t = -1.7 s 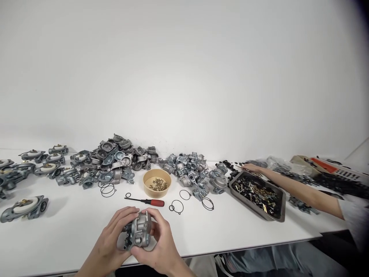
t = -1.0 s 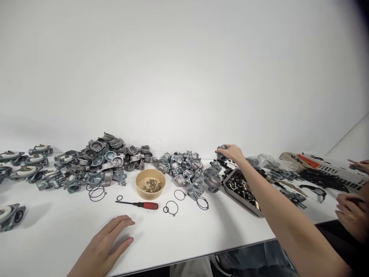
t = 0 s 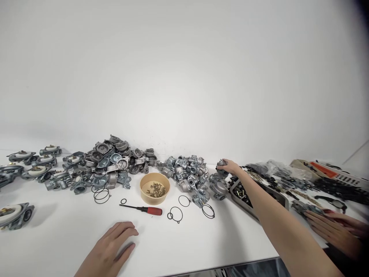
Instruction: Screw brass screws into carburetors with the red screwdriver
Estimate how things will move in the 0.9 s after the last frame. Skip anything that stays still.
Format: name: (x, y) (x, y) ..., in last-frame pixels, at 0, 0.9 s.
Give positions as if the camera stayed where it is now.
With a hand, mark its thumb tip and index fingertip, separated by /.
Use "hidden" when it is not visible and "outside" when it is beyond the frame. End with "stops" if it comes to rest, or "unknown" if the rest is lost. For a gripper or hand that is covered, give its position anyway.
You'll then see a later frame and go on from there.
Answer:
right hand: (219, 164)/(221, 161) (124, 241)/(137, 241)

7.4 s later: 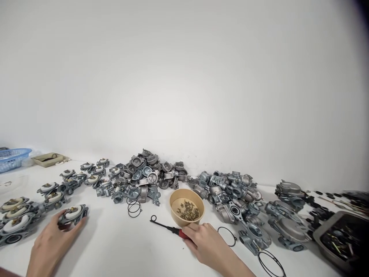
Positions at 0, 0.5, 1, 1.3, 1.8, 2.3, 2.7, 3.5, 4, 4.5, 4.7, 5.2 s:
carburetor body with white float: hidden (144, 234) (148, 236) (147, 237) (145, 238) (144, 241) (154, 244) (152, 250) (149, 248) (150, 246) (154, 250) (153, 250)
grey metal float bowl cover: hidden hidden (168, 187) (166, 184) (165, 186) (163, 187) (173, 207) (154, 229) (154, 237) (155, 239) (158, 244) (158, 244)
right hand: (188, 238)/(185, 238) (193, 237)/(193, 238) (166, 191)/(169, 189) (162, 190)/(164, 185) (163, 190)/(165, 188) (164, 185)/(167, 187) (172, 214)/(177, 211) (169, 242)/(149, 241) (160, 254)/(151, 240) (153, 263)/(149, 237) (172, 215)/(168, 209) (198, 207)/(194, 212)

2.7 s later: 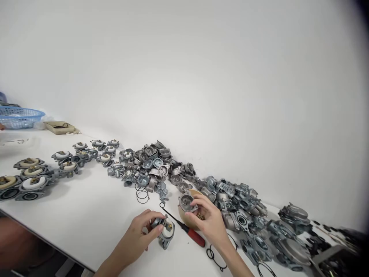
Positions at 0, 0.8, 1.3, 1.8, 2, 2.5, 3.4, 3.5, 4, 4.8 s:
grey metal float bowl cover: (187, 202) (171, 218) (168, 225) (168, 227) (167, 232) stops
left hand: (163, 222)/(164, 220) (162, 225)/(161, 227) (163, 241)/(161, 227) (162, 243)/(160, 212) (161, 238)/(160, 213) (158, 238)/(157, 215) (160, 238)/(160, 215) stops
right hand: (187, 208)/(190, 206) (184, 233)/(166, 228) (173, 241)/(166, 227) (165, 248)/(163, 224) (187, 209)/(182, 202) (205, 207)/(200, 211) (182, 219)/(178, 224) (182, 219)/(177, 226) (178, 225)/(176, 228) (185, 216)/(180, 216)

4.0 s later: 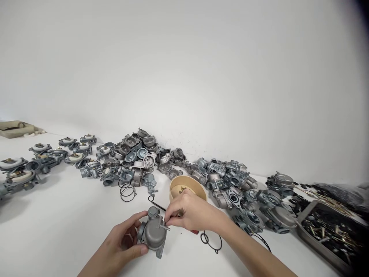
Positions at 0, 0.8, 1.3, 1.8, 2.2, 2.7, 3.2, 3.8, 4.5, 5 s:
carburetor body with white float: (151, 236) (151, 237) (151, 237) (151, 237) (147, 237) (144, 237) (143, 238) (148, 244) stops
red-handled screwdriver: (178, 218) (178, 218) (178, 218) (178, 218) hidden hidden hidden (179, 220) (203, 187) (181, 207)
small brass screw: (165, 223) (166, 210) hidden hidden hidden hidden hidden hidden hidden hidden
small brass screw: hidden hidden hidden (184, 188) (153, 250) (141, 251) (142, 250) hidden hidden hidden
left hand: (146, 242)/(147, 213) (147, 244)/(148, 214) (148, 247)/(145, 211) (149, 247)/(146, 212) (150, 250)/(147, 213) (150, 252)/(147, 212) (149, 251)/(148, 212) (152, 253)/(153, 216) (153, 250)/(149, 222) (153, 252)/(148, 222)
right hand: (166, 222)/(164, 226) (172, 211)/(167, 213) (192, 193)/(187, 198) (192, 190)/(187, 194) (161, 242)/(152, 256) (143, 247)/(144, 251) (145, 257)/(144, 256) (191, 224)/(188, 223) (214, 176)/(201, 163) (189, 198)/(183, 183)

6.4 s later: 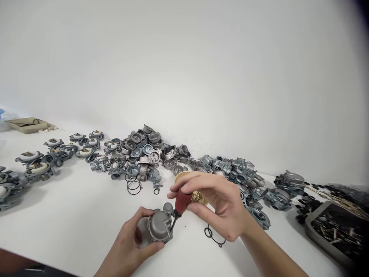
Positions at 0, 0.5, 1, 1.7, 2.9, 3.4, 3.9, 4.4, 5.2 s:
grey metal float bowl cover: (161, 224) (160, 224) (161, 224) (161, 224) (161, 225) (160, 222) (161, 222) (160, 222) (163, 233)
red-handled screwdriver: (179, 209) (179, 211) (177, 211) (178, 210) (182, 213) (176, 207) (182, 204) (200, 196) (201, 207)
left hand: (161, 237)/(155, 219) (161, 237)/(155, 218) (161, 237)/(155, 219) (160, 237)/(155, 219) (161, 239)/(154, 216) (160, 234)/(153, 218) (159, 235)/(153, 217) (154, 233)/(152, 211) (165, 243)/(159, 219)
right hand: (185, 204)/(181, 192) (185, 204)/(180, 194) (182, 209)/(179, 197) (180, 207)/(177, 197) (184, 213)/(183, 198) (172, 205)/(169, 191) (182, 200)/(178, 190) (216, 189)/(210, 186) (209, 203)/(210, 201)

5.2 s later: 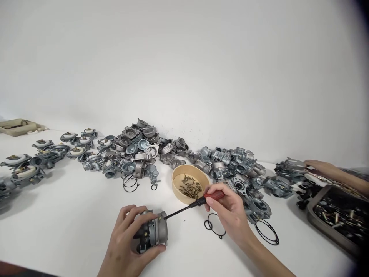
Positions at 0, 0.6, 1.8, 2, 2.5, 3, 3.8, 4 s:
carburetor body with white float: (146, 233) (146, 232) (144, 229) (144, 230) (143, 231) (145, 237) (147, 243) (146, 242)
grey metal float bowl cover: (161, 230) (161, 230) (160, 226) (160, 226) (160, 228) (161, 234) (162, 238) (161, 238)
red-handled screwdriver: (199, 202) (196, 201) (193, 202) (193, 201) (193, 203) (196, 208) stops
left hand: (162, 240)/(156, 216) (164, 243)/(155, 215) (161, 234)/(156, 214) (161, 235)/(155, 213) (162, 242)/(155, 214) (160, 248)/(155, 221) (157, 245)/(156, 224) (156, 245)/(155, 226)
right hand: (207, 197)/(209, 195) (204, 197)/(204, 195) (202, 198)/(201, 196) (202, 198)/(201, 197) (202, 199)/(199, 198) (202, 199)/(200, 205) (205, 198)/(203, 206) (206, 204)/(202, 203)

